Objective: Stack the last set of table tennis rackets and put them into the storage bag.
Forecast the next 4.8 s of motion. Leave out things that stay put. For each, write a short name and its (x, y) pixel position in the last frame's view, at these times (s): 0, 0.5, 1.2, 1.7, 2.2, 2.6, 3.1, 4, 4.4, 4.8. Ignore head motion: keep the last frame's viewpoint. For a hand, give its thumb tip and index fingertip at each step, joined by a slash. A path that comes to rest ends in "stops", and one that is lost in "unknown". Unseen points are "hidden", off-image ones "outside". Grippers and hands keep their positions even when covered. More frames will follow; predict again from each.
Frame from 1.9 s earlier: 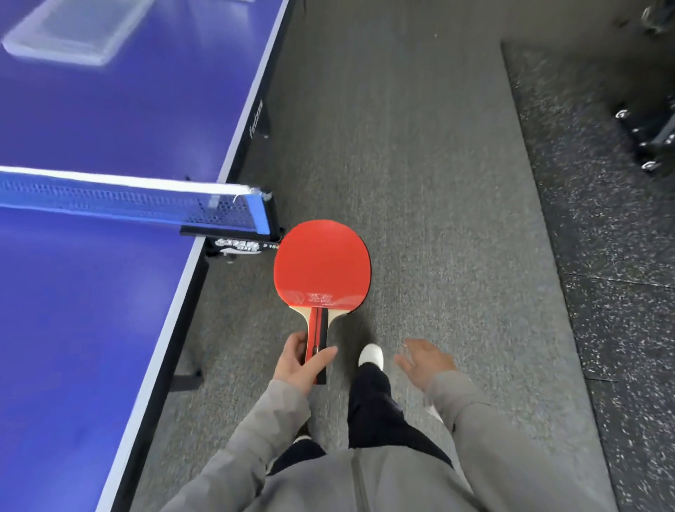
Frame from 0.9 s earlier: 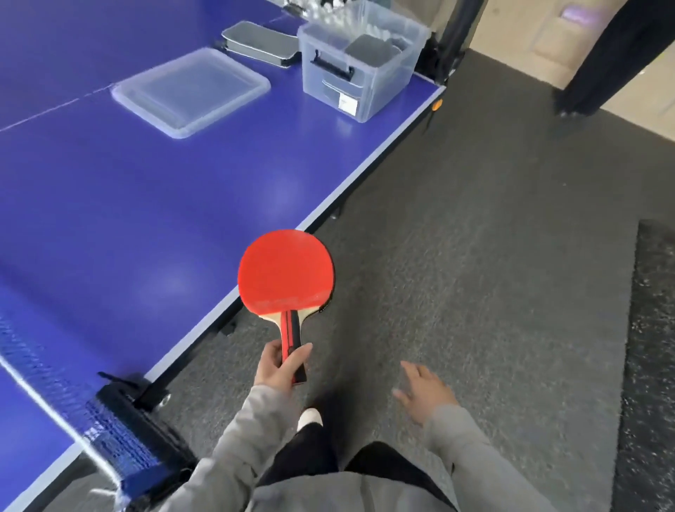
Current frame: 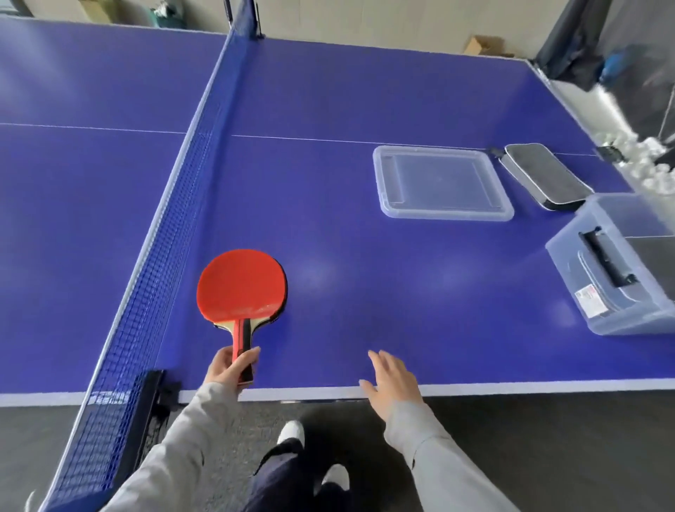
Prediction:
stacked red table tennis rackets: (242, 301) (245, 278) (242, 284) stops
left hand: (257, 351)/(251, 351) (255, 319)/(250, 323) (250, 328)/(237, 327) (250, 338)/(235, 332) (331, 349)/(279, 336) (503, 342)/(463, 302) (603, 262)/(568, 228) (591, 189)/(575, 206) (586, 191)/(578, 208) (583, 193)/(584, 206)
right hand: (362, 375)/(371, 346) (339, 325)/(353, 299) (332, 331)/(345, 300) (337, 328)/(349, 299) (433, 355)/(445, 325) (564, 376)/(581, 346) outside (653, 178)/(652, 167) (588, 179)/(594, 187) (565, 187)/(577, 183)

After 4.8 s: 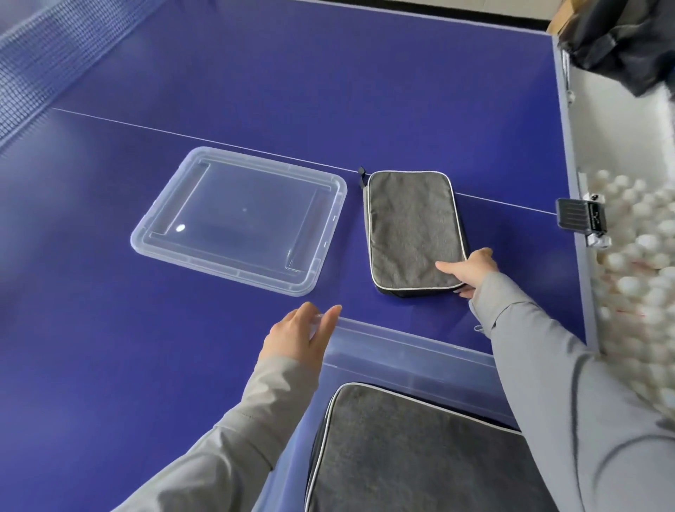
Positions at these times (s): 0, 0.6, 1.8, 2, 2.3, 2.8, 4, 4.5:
gray zippered racket bag: (416, 231) (407, 214) outside outside outside outside outside outside
left hand: (334, 304)/(318, 330) (302, 291)/(314, 307) outside outside outside outside outside outside
right hand: (435, 264)/(473, 259) (453, 225)/(477, 213) outside outside outside outside outside outside

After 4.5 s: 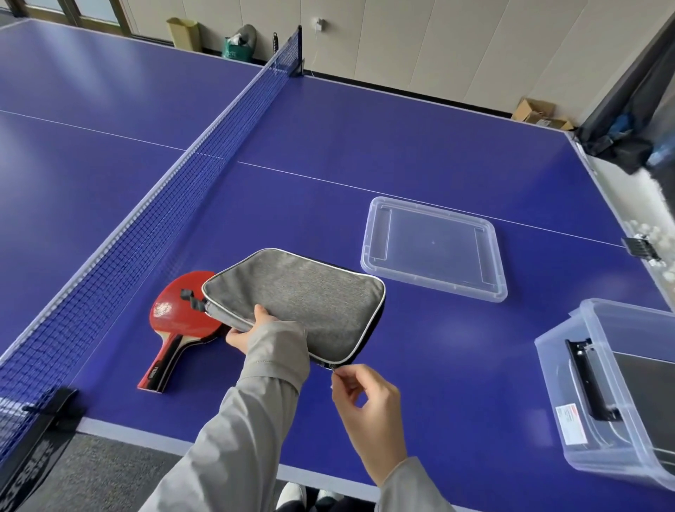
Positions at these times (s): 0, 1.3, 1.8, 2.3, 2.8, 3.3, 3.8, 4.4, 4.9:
stacked red table tennis rackets: (184, 318) (184, 318) (184, 318) (184, 318) (184, 318) (187, 316) (188, 311) (345, 332) (395, 351)
gray zippered racket bag: (296, 303) (377, 334) (345, 359) (340, 364) (334, 361) stops
left hand: (256, 304)/(241, 319) (373, 350)/(366, 325) (259, 372)/(254, 348) (263, 373)/(244, 347) (221, 359)/(197, 336) (175, 369)/(159, 366) (178, 362)/(166, 373) (333, 387)/(323, 391) (381, 404)/(368, 402)
right hand: (335, 378)/(332, 380) (395, 365)/(389, 352) (428, 395)/(428, 391) (420, 415)/(431, 408) (418, 417)/(437, 406) (416, 419)/(436, 406) (412, 416)/(432, 403) (413, 414)/(427, 395) (418, 417)/(428, 398)

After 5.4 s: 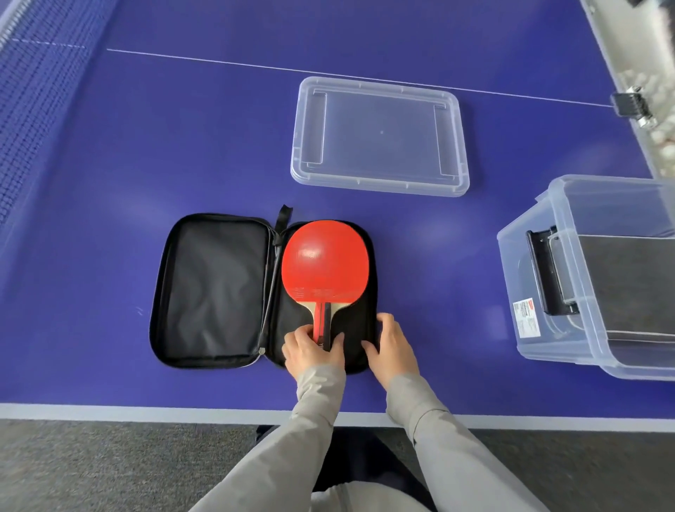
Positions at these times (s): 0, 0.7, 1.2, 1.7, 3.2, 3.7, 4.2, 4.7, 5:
gray zippered racket bag: (266, 295) (270, 295) (303, 284) (325, 287) (342, 299) (324, 267) (296, 252) (283, 256) (281, 257)
left hand: (339, 331)/(312, 329) (176, 342)/(157, 335) (292, 364)/(287, 322) (363, 372)/(352, 334) (328, 286)/(302, 269) (300, 264)/(276, 271) (286, 257)/(253, 272) (269, 260)/(238, 275) (260, 261)/(230, 267)
right hand: (364, 338)/(377, 316) (366, 342)/(376, 324) (375, 309)/(375, 299) (366, 297)/(378, 283) (398, 299)/(394, 281) (404, 319)/(417, 312) (321, 331)/(334, 335) (326, 345)/(328, 352) (358, 337)/(364, 340)

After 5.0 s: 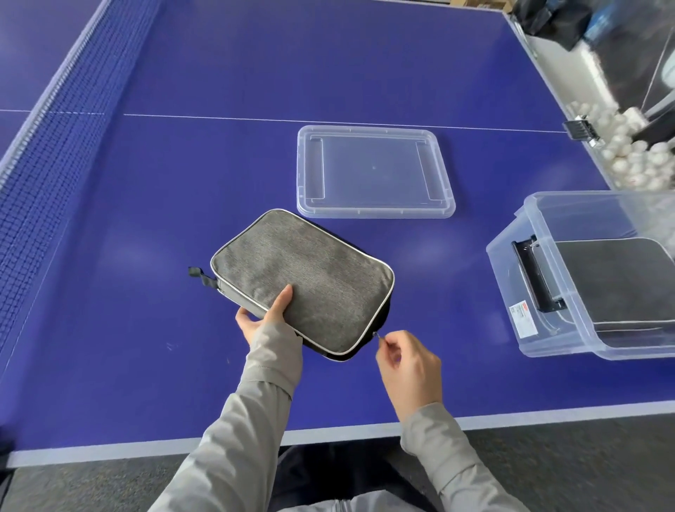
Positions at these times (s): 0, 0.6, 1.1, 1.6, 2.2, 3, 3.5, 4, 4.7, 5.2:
gray zippered racket bag: (304, 283) (307, 290) (311, 291) (324, 306) (312, 317) (310, 314) (280, 264) (303, 261) (379, 292) (521, 320)
left hand: (289, 286)/(259, 295) (285, 295)/(266, 294) (280, 297)/(264, 271) (297, 314)/(283, 268) (299, 322)/(301, 264) (305, 314)/(294, 262) (259, 270)/(234, 266) (271, 284)/(264, 281) (297, 278)/(294, 242) (419, 311)/(403, 269)
right hand: (381, 347)/(387, 348) (409, 300)/(412, 302) (394, 291)/(394, 289) (399, 269)/(399, 265) (398, 252)/(401, 249) (358, 237)/(357, 226) (355, 292)/(375, 278) (357, 283)/(382, 270) (468, 306)/(472, 288) (666, 342)/(666, 322)

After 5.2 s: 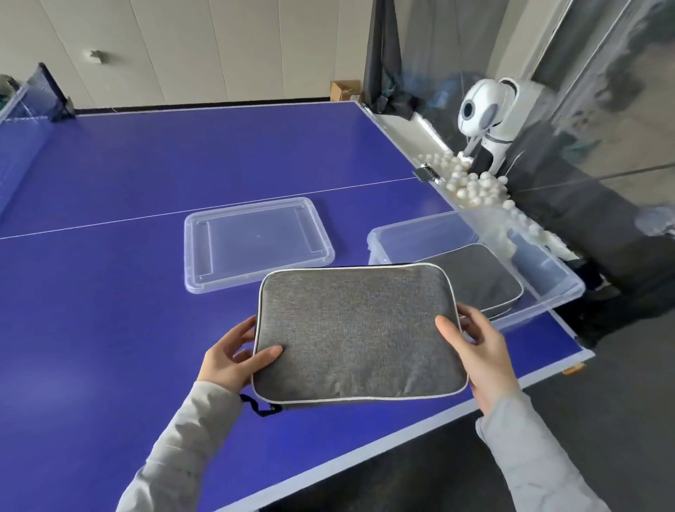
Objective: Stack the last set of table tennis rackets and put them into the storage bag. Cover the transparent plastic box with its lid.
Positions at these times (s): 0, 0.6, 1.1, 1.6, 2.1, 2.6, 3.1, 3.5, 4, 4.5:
gray zippered racket bag: (359, 334) (497, 308) (494, 250) (465, 272) (458, 280) (460, 278) (466, 270) stops
left hand: (276, 351)/(262, 317) (438, 330)/(411, 295) (462, 270)/(432, 243) (465, 284)/(419, 271) (456, 297)/(410, 283) (457, 294)/(408, 283) (464, 267)/(429, 245) (321, 267)/(283, 258) (213, 265)/(184, 275) (218, 267)/(194, 275)
right hand: (437, 320)/(442, 305) (601, 287)/(599, 280) (565, 223)/(560, 221) (513, 263)/(511, 248) (505, 269)/(503, 250) (509, 271)/(507, 254) (507, 248)/(509, 224) (414, 221)/(415, 202) (327, 227)/(340, 219) (318, 244)/(335, 242)

